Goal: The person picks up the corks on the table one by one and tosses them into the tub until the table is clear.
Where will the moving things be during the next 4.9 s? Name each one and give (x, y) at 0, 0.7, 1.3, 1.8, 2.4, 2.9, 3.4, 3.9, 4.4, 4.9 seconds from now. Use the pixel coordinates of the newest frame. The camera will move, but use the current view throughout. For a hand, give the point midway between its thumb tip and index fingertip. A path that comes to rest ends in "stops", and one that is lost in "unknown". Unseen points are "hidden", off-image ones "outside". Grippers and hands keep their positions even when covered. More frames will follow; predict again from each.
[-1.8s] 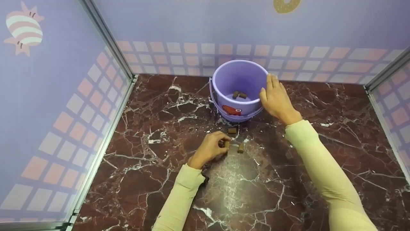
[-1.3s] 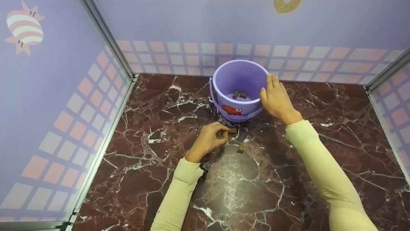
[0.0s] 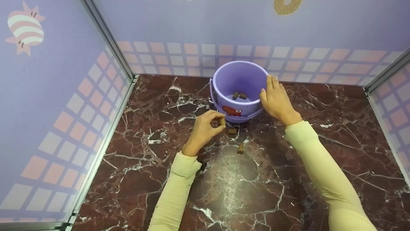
small brown cork: (223, 122) (223, 116) (224, 112) (226, 108) (228, 103) (228, 98) (229, 94) (229, 91) stops
left hand: (222, 119) (223, 114) (224, 109) (225, 106) (228, 101) (228, 96) (229, 92) (230, 89) (229, 87) (228, 85)

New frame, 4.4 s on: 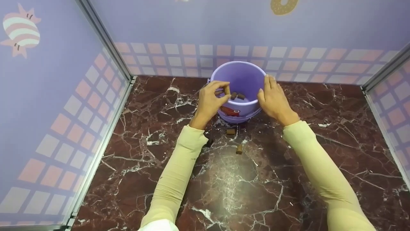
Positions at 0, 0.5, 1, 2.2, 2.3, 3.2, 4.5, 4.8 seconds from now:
left hand: (227, 87) (226, 86) (226, 85) (226, 85) (225, 85) (223, 92) (220, 105) (220, 108)

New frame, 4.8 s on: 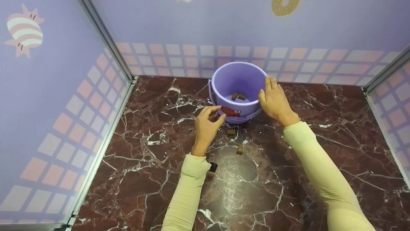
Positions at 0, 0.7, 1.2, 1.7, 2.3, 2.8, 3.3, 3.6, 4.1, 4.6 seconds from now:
left hand: (221, 109) (222, 117) (223, 121) (223, 124) (224, 126) (226, 126) (228, 127) (229, 128) stops

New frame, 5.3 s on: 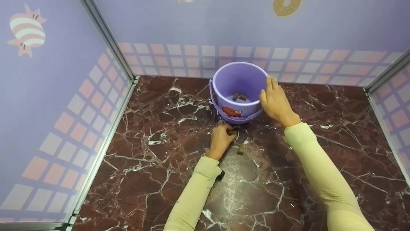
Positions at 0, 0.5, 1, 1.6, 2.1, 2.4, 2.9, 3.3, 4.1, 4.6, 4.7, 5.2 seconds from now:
small brown cork: (233, 132) (232, 133) (231, 133) (231, 133) (229, 133) (228, 133) (227, 130) (228, 127) (231, 119) (230, 112) (230, 111) (230, 105)
left hand: (231, 131) (230, 130) (229, 130) (230, 131) (228, 131) (227, 131) (226, 128) (227, 124) (230, 115) (229, 108) (229, 107) (229, 102)

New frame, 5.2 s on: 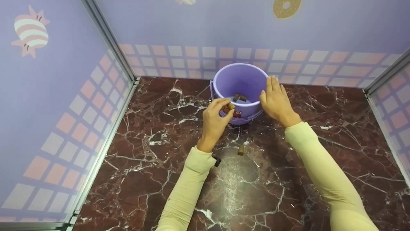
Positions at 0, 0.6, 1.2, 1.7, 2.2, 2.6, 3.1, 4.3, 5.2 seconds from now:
small brown cork: (231, 105) (231, 100) (232, 97) (233, 96) (234, 95) (234, 94) (234, 93) hidden hidden
left hand: (229, 102) (231, 97) (230, 93) stops

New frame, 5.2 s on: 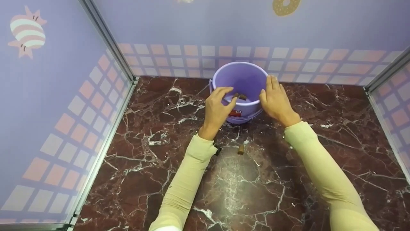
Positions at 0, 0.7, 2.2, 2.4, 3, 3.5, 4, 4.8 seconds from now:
left hand: (232, 91) (231, 98) (233, 113) (234, 115) (236, 123) (236, 127) (237, 132) (240, 140)

